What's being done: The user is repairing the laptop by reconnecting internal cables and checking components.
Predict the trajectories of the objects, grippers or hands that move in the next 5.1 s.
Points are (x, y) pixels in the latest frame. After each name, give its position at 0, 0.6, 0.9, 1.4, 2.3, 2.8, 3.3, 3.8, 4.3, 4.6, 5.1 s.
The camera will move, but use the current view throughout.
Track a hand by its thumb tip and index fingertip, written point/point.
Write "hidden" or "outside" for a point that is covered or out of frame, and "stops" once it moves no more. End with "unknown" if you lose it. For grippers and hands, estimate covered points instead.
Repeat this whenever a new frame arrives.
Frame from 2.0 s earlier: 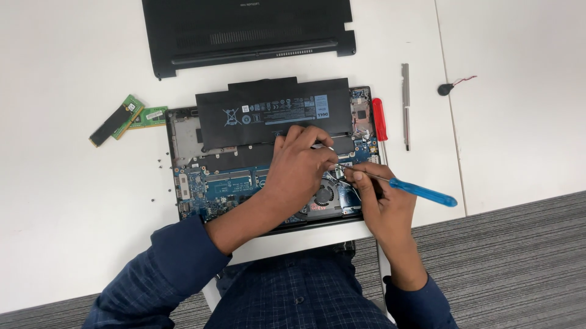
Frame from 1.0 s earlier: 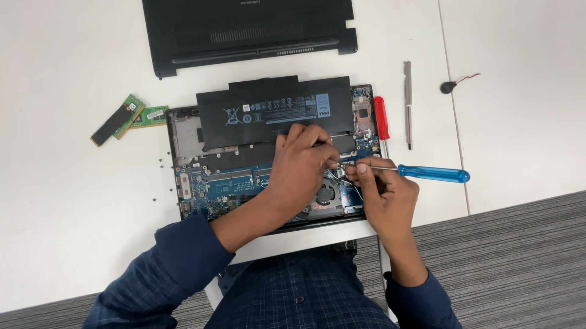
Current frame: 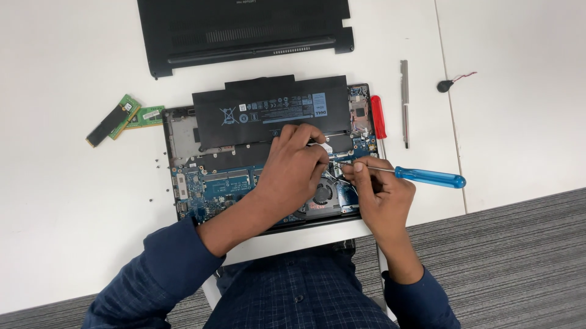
blue-handled screwdriver: (404, 174) (403, 179) (400, 184) (386, 201) (394, 194) (395, 194) (398, 184) (385, 204) (390, 199) (411, 197) (433, 201)
right hand: (358, 164)/(355, 161) (357, 166)/(355, 162) (355, 169)/(355, 165) (349, 173)/(348, 169) (353, 171)/(351, 165) (353, 171)/(350, 167) (354, 167)/(352, 162) (349, 174)/(346, 168) (350, 174)/(349, 168) (366, 172)/(364, 165) (390, 169)/(388, 160)

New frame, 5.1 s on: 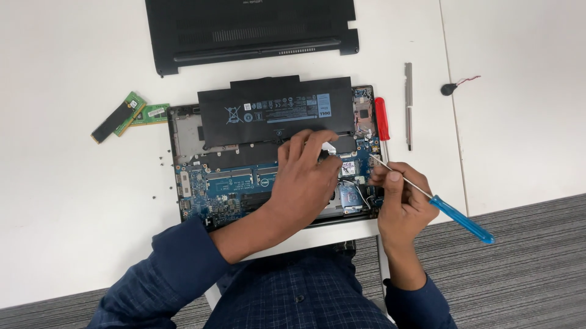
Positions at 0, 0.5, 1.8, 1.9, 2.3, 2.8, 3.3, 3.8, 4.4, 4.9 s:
blue-handled screwdriver: (438, 204) (441, 131) (398, 120) stops
red-handled screwdriver: (384, 136) (384, 136) (384, 136) (382, 137) (394, 135) (401, 194) (350, 207) (344, 191) (346, 191) (405, 200)
left hand: (333, 172)/(333, 168) (322, 171)/(322, 162) (325, 175)/(316, 170) (326, 174)/(316, 171) (324, 175)/(315, 172) (325, 175)/(316, 171) (328, 176)/(318, 173) (336, 174)/(330, 169) (335, 179)/(331, 174) (335, 177)/(324, 179)
right hand: (394, 171)/(391, 162) (408, 154)/(412, 173) (386, 163)/(395, 170) (386, 166)/(393, 170) (392, 163)/(399, 168) (361, 176)/(358, 168) (351, 175)/(347, 162) (355, 172)/(354, 160) (354, 170)/(354, 158) (374, 173)/(368, 155)

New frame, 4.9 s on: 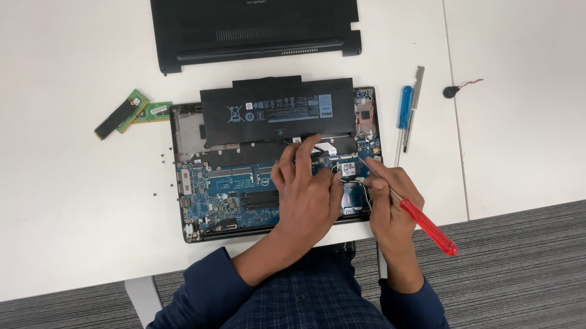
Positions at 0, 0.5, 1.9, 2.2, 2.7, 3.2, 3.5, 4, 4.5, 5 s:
red-handled screwdriver: (407, 207) (371, 215) (394, 212) (412, 195) (409, 184) (407, 184) (406, 185) (405, 186) (395, 194) (398, 187)
right hand: (376, 177)/(370, 160) (353, 181)/(344, 168) (363, 177)/(367, 156) (367, 176)/(364, 167) (364, 171)/(360, 163) (362, 172)/(359, 164) (361, 172)/(359, 165) (360, 172)/(357, 167) (355, 175)/(352, 170) (354, 173)/(351, 168)

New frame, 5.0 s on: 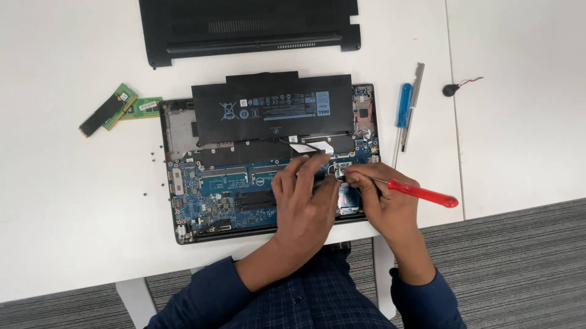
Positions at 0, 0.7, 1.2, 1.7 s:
red-handled screwdriver: (396, 186) (393, 199) (399, 189) (406, 183)

